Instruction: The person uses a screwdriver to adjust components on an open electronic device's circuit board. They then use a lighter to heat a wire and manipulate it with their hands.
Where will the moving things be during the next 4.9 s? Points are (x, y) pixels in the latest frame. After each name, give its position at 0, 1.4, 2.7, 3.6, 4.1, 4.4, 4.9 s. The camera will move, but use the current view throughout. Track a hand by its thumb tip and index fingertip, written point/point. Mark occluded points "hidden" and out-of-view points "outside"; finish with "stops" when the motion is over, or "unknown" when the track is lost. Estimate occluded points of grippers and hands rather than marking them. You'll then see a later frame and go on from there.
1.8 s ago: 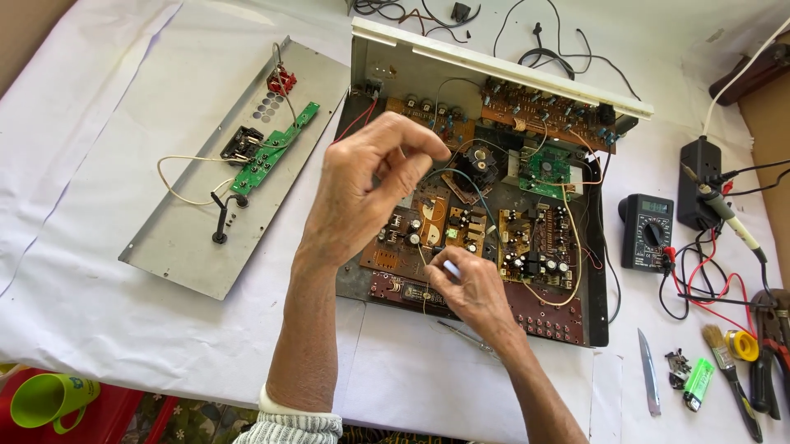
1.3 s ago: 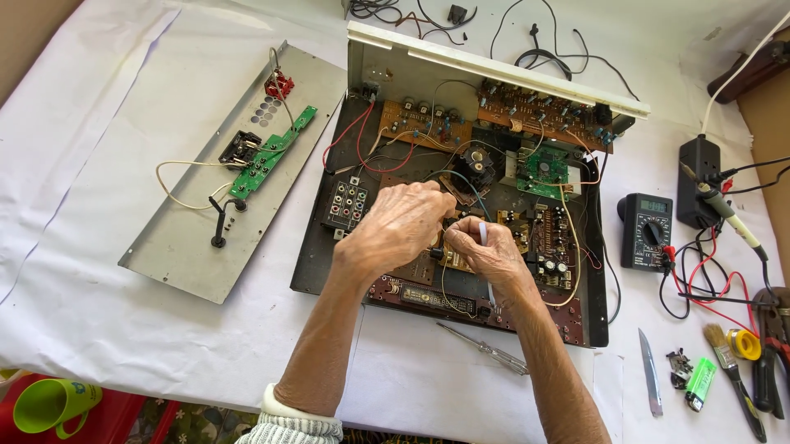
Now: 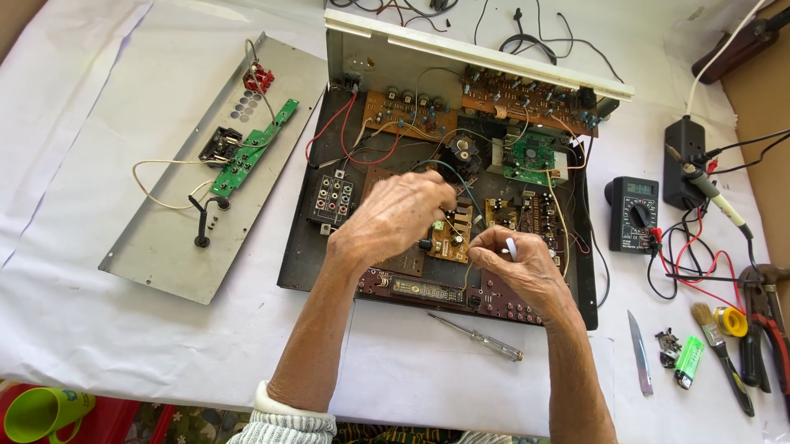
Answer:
thin white plastic stick: (512, 250) (477, 201) (503, 199) (519, 197) (546, 200) (547, 201) (534, 197)
thin pale yellow wire: (462, 237) (429, 195) (439, 190) (442, 176) (427, 154) (431, 160) (436, 160)
left hand: (446, 215)/(460, 214) (420, 190)/(410, 202) (425, 185)/(417, 188) (420, 160)/(424, 168) (403, 148)/(408, 161) (411, 151)/(412, 163) (413, 155)/(417, 164)
right hand: (463, 260)/(464, 262) (433, 196)/(435, 197) (451, 190)/(455, 191) (476, 181)/(474, 178) (602, 166)/(539, 166) (607, 163)/(540, 166) (585, 152)/(519, 174)

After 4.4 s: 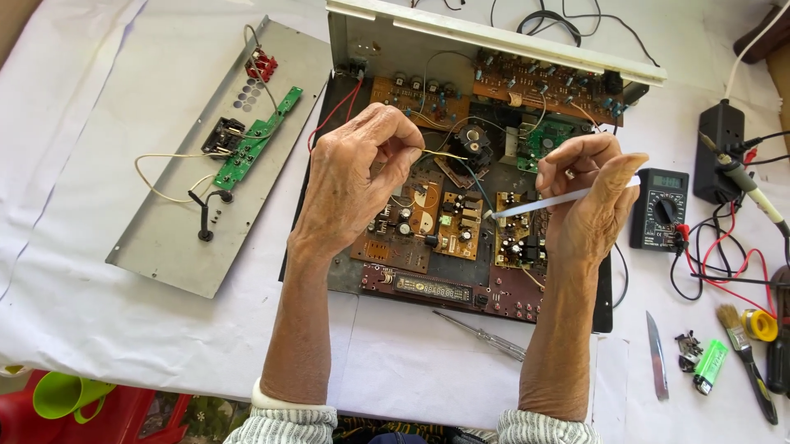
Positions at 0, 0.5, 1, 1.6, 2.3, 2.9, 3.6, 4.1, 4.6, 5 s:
thin white plastic stick: (562, 199) (548, 193) (551, 195) (541, 192) (542, 191) (449, 222) (439, 221) (483, 191) (591, 189) (610, 195)
thin pale yellow wire: (433, 153) (438, 154) (444, 158) (435, 151) (432, 154) (428, 148) (436, 152) (443, 168) (427, 125) (427, 129)
left hand: (412, 143)/(412, 156) (414, 147)/(418, 158) (423, 150)/(425, 160) (414, 147)/(418, 155) (411, 150)/(415, 157) (410, 143)/(409, 152) (414, 147)/(415, 155) (424, 154)/(425, 160) (402, 127)/(409, 134) (411, 120)/(414, 126)
right hand: (633, 158)/(557, 157) (608, 144)/(533, 166) (602, 140)/(540, 161) (569, 137)/(531, 162) (560, 140)/(528, 160) (399, 239)/(410, 204) (396, 230)/(415, 211) (448, 191)/(455, 184) (603, 128)/(593, 120) (668, 134)/(643, 120)

